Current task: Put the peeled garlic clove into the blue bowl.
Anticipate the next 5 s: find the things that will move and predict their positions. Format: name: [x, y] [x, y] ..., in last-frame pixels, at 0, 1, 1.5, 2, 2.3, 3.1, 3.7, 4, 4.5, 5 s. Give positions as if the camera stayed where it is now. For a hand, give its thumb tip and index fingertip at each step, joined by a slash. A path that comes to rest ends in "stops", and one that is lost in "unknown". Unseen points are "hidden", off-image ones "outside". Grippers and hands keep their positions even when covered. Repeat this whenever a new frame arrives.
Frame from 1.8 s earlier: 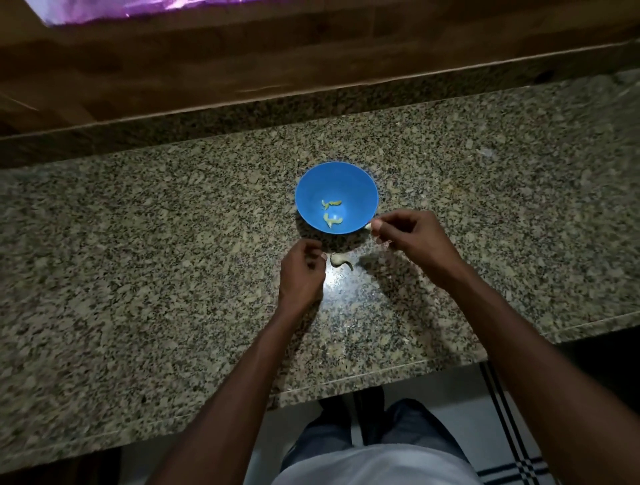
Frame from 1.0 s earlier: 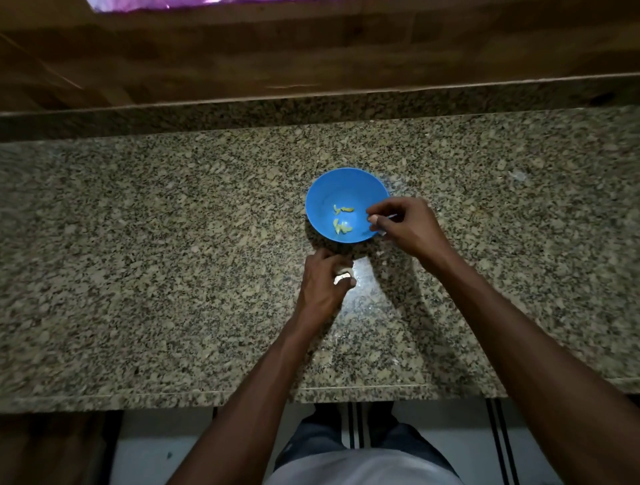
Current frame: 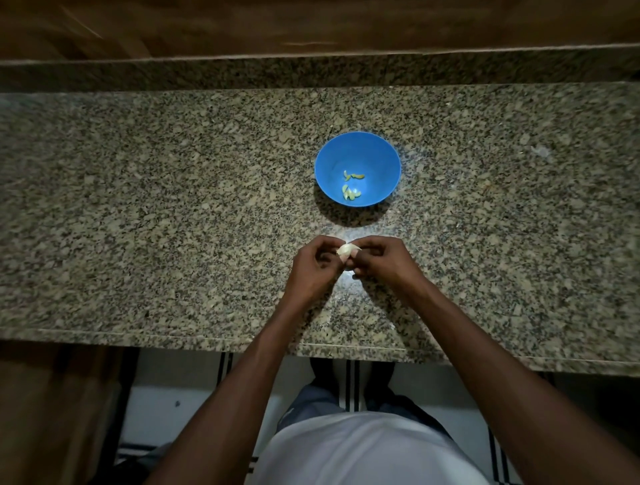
garlic clove with papery skin: hidden hidden hidden [326, 259] [339, 258] [345, 266] [352, 271] hidden hidden hidden
left hand: [341, 256]/[343, 247] [343, 257]/[340, 253] [340, 253]/[337, 251] [322, 261]/[321, 253] [338, 261]/[335, 255] [344, 267]/[343, 263] [327, 269]/[329, 258] [333, 270]/[328, 252] stops
right hand: [354, 254]/[351, 252] [343, 257]/[343, 255] [340, 252]/[345, 253] [350, 241]/[345, 235] [340, 265]/[338, 264] [345, 270]/[347, 264] [353, 274]/[355, 267] [363, 278]/[361, 282] [358, 271]/[359, 273] [355, 269]/[355, 277]

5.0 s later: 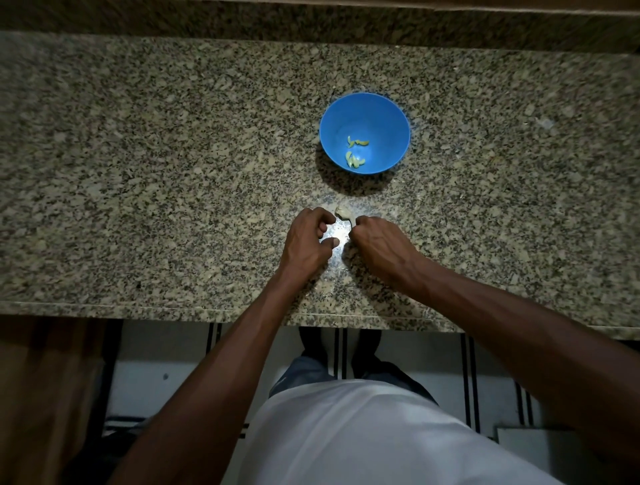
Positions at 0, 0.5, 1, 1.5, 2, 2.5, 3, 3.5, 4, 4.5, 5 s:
garlic clove with papery skin: hidden [357, 236] [353, 239] [349, 240] [337, 236] [345, 235] [349, 235] [351, 236] [352, 230] [355, 238] [353, 241]
left hand: [336, 242]/[331, 225] [330, 242]/[337, 231] [344, 241]/[350, 234] [349, 242]/[343, 237] [334, 240]/[331, 237] [344, 239]/[338, 234] [347, 239]/[342, 235] [338, 234]/[343, 232] [346, 235]/[344, 227] [353, 242]/[345, 240] [355, 239]/[345, 243]
right hand: [360, 239]/[361, 247] [362, 238]/[361, 241] [360, 241]/[356, 241] [349, 237]/[351, 238] [361, 239]/[356, 238] [348, 239]/[347, 234] [355, 234]/[352, 229] [356, 231]/[354, 236] stops

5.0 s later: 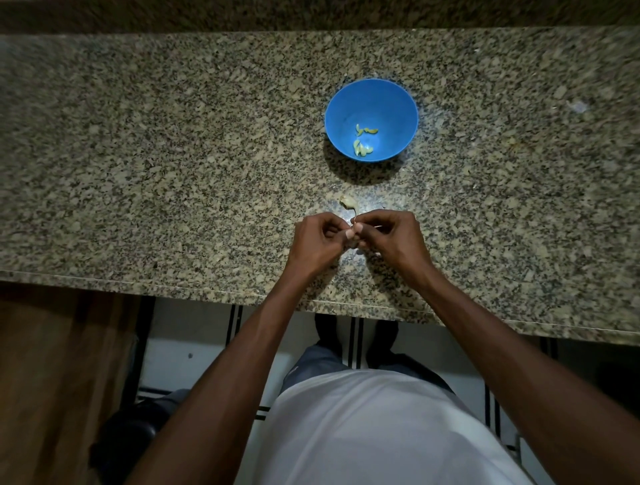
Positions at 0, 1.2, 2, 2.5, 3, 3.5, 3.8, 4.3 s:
left hand: [356, 227]/[347, 231] [359, 238]/[352, 245] [342, 235]/[344, 230] [352, 230]/[350, 226] [349, 231]/[348, 226] [350, 227]/[347, 224] [349, 229]/[348, 223] [346, 225]/[347, 219]
right hand: [358, 226]/[357, 224] [352, 238]/[355, 231] [367, 224]/[363, 223] stops

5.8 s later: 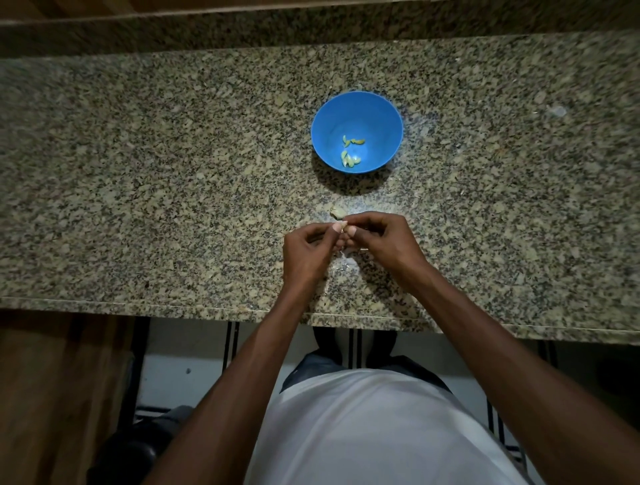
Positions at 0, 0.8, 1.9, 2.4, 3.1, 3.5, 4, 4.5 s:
garlic clove with papery skin: [343, 226] [347, 229] [351, 234] [350, 232] [350, 236] stops
left hand: [339, 227]/[335, 227] [344, 229]/[344, 223] [350, 235]/[346, 234] [343, 232]/[343, 232] [352, 233]/[342, 239] [346, 238]/[340, 242] [337, 235]/[333, 235] [347, 242]/[342, 240]
right hand: [351, 230]/[347, 224] [351, 231]/[351, 229] [350, 234]/[350, 230] [351, 234]/[350, 229] [350, 236]/[350, 230] [351, 239]/[349, 234] [349, 245]/[347, 238] [348, 246]/[350, 238]

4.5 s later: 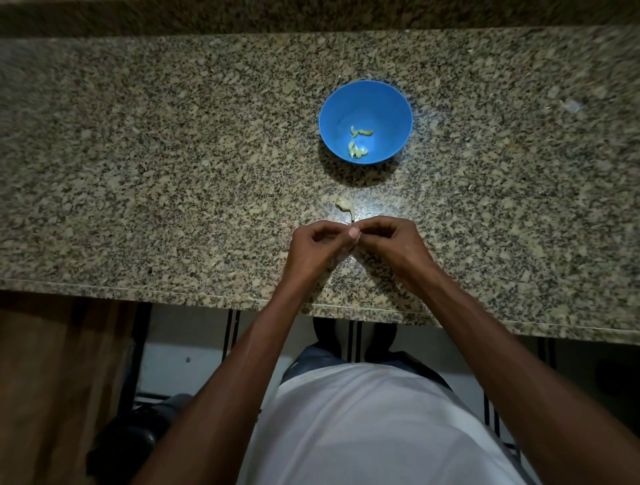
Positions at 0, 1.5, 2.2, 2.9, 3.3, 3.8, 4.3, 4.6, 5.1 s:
left hand: [352, 233]/[347, 231] [344, 227]/[347, 223] [345, 222]/[342, 233] [345, 233]/[353, 241] [340, 230]/[343, 242] [346, 231]/[346, 221] [348, 235]/[343, 228] [346, 230]/[340, 226] [342, 227]/[341, 225]

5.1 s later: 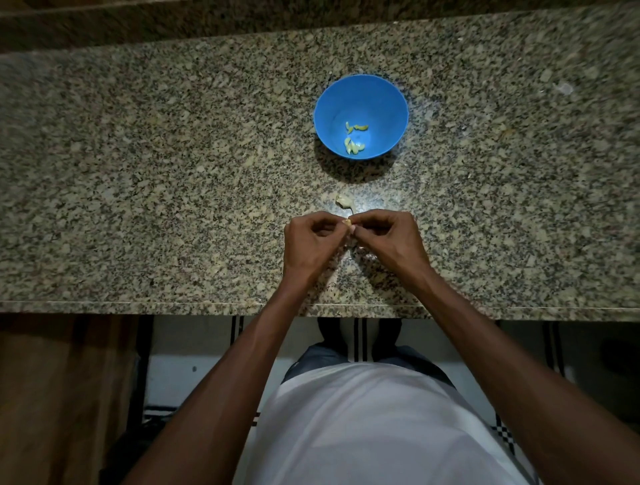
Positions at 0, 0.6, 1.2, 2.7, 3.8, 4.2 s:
garlic clove with papery skin: [348, 222] [350, 224] [351, 225] [360, 224] [360, 223] [362, 233]
left hand: [345, 225]/[344, 222] [343, 228]/[341, 225] [349, 226]/[345, 223] [360, 227]/[354, 222] [360, 231]/[354, 222] [358, 235]/[353, 230]
right hand: [351, 228]/[351, 222] [353, 228]/[351, 218] [352, 227]/[352, 222] [366, 222]/[362, 223] [366, 226]/[364, 224] [365, 234]/[366, 231]

